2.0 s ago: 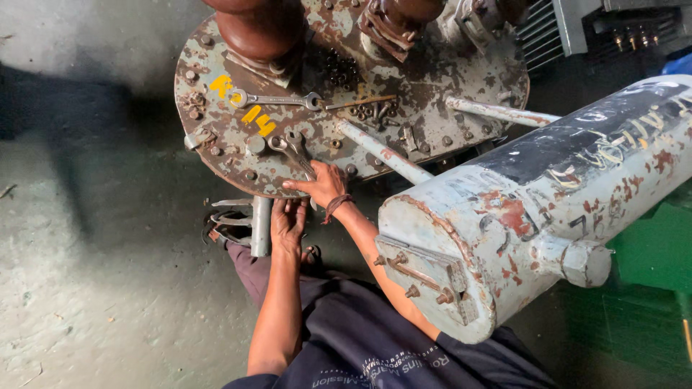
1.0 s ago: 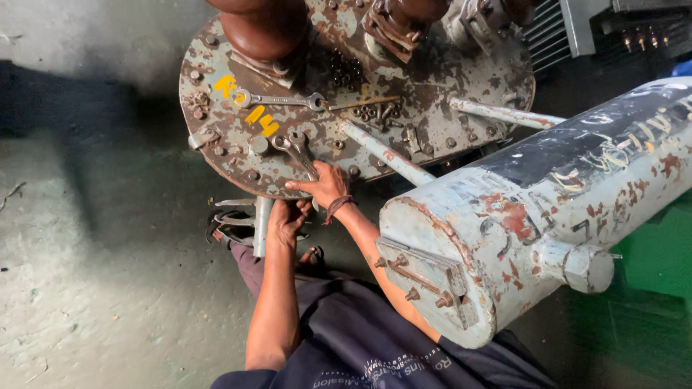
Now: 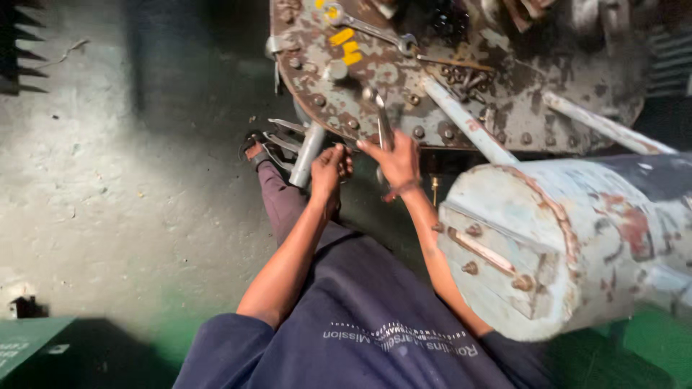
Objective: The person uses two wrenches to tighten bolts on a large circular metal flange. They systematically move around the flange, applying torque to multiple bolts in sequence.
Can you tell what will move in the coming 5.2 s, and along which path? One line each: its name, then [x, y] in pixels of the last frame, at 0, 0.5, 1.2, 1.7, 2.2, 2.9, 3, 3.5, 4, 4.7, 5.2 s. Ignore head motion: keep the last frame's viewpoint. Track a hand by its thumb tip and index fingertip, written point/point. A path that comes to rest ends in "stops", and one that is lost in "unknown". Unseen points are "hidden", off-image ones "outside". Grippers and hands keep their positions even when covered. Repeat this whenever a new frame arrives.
long steel ring wrench: [389, 146] [411, 204] [428, 146] [373, 176] [419, 164] [326, 202] [356, 215] [425, 174] [323, 204] [425, 183] [430, 177]
open-ended steel wrench: [384, 132] [340, 177] [318, 164] [352, 172] [317, 166] [327, 181] [329, 180] [312, 159] [327, 181] [313, 161] [312, 163]
left hand: [338, 143]/[350, 148] [344, 153]/[349, 140] [344, 136]/[351, 130] [353, 140]/[359, 140] [342, 137]/[347, 135] [348, 167]/[352, 167] [347, 163]/[350, 162] [346, 146]/[350, 152] [347, 169]/[343, 179] [340, 153]/[347, 158] [343, 152]/[344, 153]
right hand: [358, 143]/[375, 143] [405, 185]/[405, 201] [387, 133]/[412, 147] [374, 153]/[365, 171] [389, 144]/[401, 156] [352, 188]/[334, 190] [370, 193]/[349, 207] [384, 154]/[403, 175] [348, 179]/[330, 185] [388, 167]/[409, 187] [409, 173]/[441, 191]

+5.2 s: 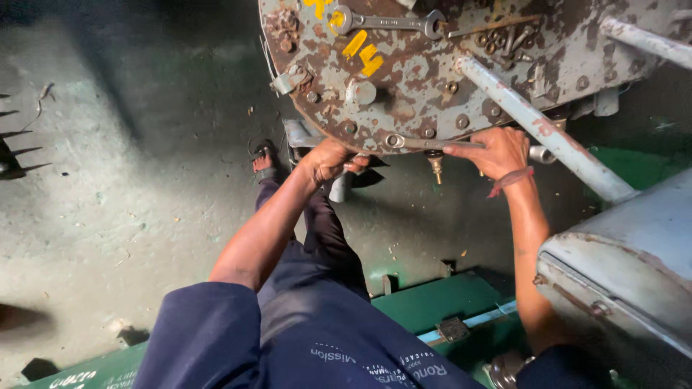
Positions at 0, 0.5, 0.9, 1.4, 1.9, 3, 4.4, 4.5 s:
long steel ring wrench: [471, 147] [374, 211] [313, 161] [444, 195] [461, 169] [404, 205] [336, 205] [312, 165]
open-ended steel wrench: [342, 165] [362, 181] [358, 183] [346, 169] [359, 182] [360, 180] [371, 186] [372, 192]
left hand: [370, 144]/[372, 144] [375, 158]/[378, 157] [373, 169]/[376, 167] [370, 148]/[377, 147] [371, 157]/[375, 154] [375, 157]/[380, 161] [381, 163]/[385, 167] [378, 165]/[380, 167]
right hand: [448, 149]/[485, 158] [361, 205]/[359, 220] [321, 145]/[311, 148] [436, 182]/[446, 213] [436, 161]/[462, 174] [408, 198]/[395, 216] [324, 181]/[340, 169] [311, 145]/[310, 153]

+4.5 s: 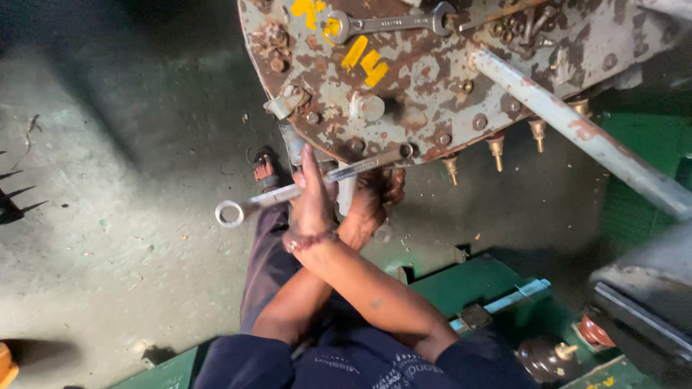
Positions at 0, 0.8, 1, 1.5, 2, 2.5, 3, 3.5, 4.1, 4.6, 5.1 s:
long steel ring wrench: [318, 182] [487, 152] [484, 144] [474, 177] [315, 164] [462, 197] [483, 154] [394, 228] [436, 208] [482, 157] [386, 229]
open-ended steel wrench: [384, 200] [349, 178] [351, 181] [361, 194] [380, 200] [353, 180] [353, 182] [372, 196] [366, 189] [352, 184] [368, 190]
left hand: [388, 171]/[390, 173] [377, 158]/[382, 168] [379, 156]/[385, 162] [383, 163]/[383, 171] [390, 174]/[395, 179] [379, 155]/[388, 158] [375, 159]/[381, 163] [388, 166]/[391, 174] [380, 162]/[385, 161] [373, 158]/[382, 160] [383, 162]/[385, 161]
right hand: [315, 161]/[314, 168] [460, 154]/[479, 156] [456, 152]/[479, 149] [446, 199]/[475, 197] [308, 133]/[298, 142] [454, 184]/[463, 209] [453, 158]/[483, 164] [369, 219]/[374, 218] [445, 198]/[437, 230] [453, 161]/[482, 171] [368, 213]/[371, 226]

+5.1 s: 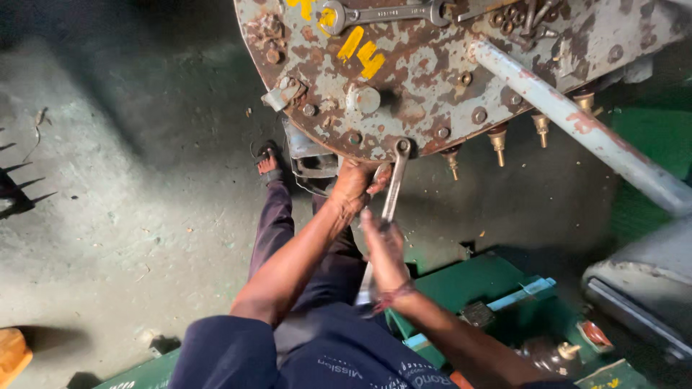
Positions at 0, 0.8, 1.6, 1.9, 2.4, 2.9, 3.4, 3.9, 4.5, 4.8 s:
long steel ring wrench: [385, 223] [477, 163] [479, 130] [479, 140] [485, 133] [429, 212] [322, 178] [445, 209] [471, 158] [471, 120]
left hand: [383, 156]/[385, 155] [376, 156]/[383, 149] [398, 144]/[393, 154] [378, 163]/[388, 160] [382, 158]/[376, 176] [387, 160]/[389, 171] [387, 161]/[389, 171] [377, 129]/[392, 134] [376, 123]/[381, 125] [387, 127]/[384, 132]
right hand: [366, 206]/[369, 219] [459, 157]/[483, 175] [452, 131]/[490, 133] [452, 139]/[486, 144] [467, 151]/[489, 142] [403, 208]/[417, 231] [310, 154]/[300, 149] [440, 214]/[446, 233] [461, 152]/[485, 174] [455, 122]/[487, 125]

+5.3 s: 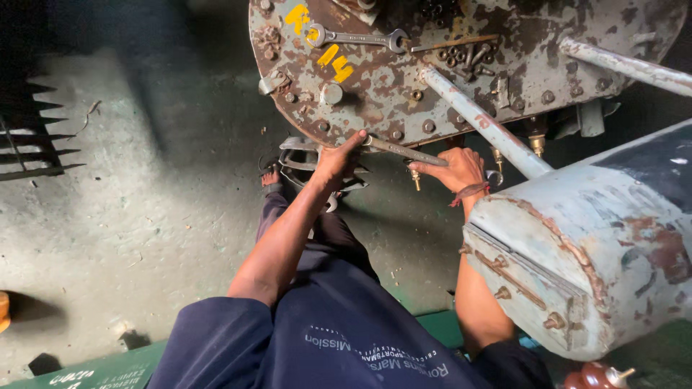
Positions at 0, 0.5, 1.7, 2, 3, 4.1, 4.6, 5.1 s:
long steel ring wrench: [430, 160] [425, 137] [386, 197] [428, 185] [425, 157] [424, 159] [410, 190] [428, 147]
open-ended steel wrench: [338, 176] [332, 170] [338, 173] [333, 179] [330, 177] [335, 160] [333, 176] [333, 176]
left hand: [361, 133]/[357, 141] [339, 105]/[345, 126] [359, 121]/[362, 135] [352, 129]/[354, 146] [356, 134]/[349, 140] [365, 109]/[357, 120] [359, 138]/[361, 133] [361, 142]/[354, 133]
right hand: [410, 167]/[444, 178] [413, 146]/[436, 148] [382, 191]/[386, 217] [425, 180]/[438, 208] [409, 154]/[439, 171] [407, 154]/[430, 182] [402, 184]/[419, 203] [416, 143]/[454, 157]

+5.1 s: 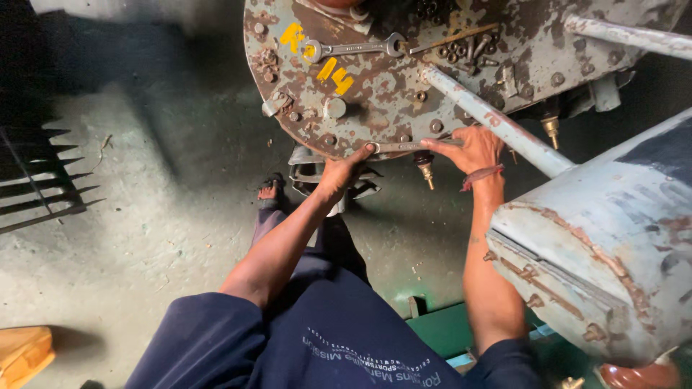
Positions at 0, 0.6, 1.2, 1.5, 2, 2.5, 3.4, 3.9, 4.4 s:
long steel ring wrench: [437, 145] [432, 125] [435, 125] [433, 123] [430, 161] [443, 184] [443, 151] [433, 126] [436, 128]
open-ended steel wrench: [344, 184] [337, 174] [335, 171] [335, 170] [338, 168] [341, 189] [339, 187] [332, 177] [329, 163]
left hand: [368, 147]/[360, 138] [353, 126]/[352, 133] [354, 121]/[352, 125] [356, 121]/[353, 128] [367, 114]/[358, 101] [362, 165]/[367, 170] [368, 147]/[363, 157] [357, 126]/[350, 143] [359, 111]/[354, 131]
right hand: [424, 142]/[465, 151] [417, 126]/[457, 136] [418, 121]/[458, 138] [419, 121]/[456, 135] [418, 156]/[438, 172] [435, 179]/[456, 199] [428, 148]/[457, 159] [419, 126]/[451, 134] [425, 120]/[451, 136]

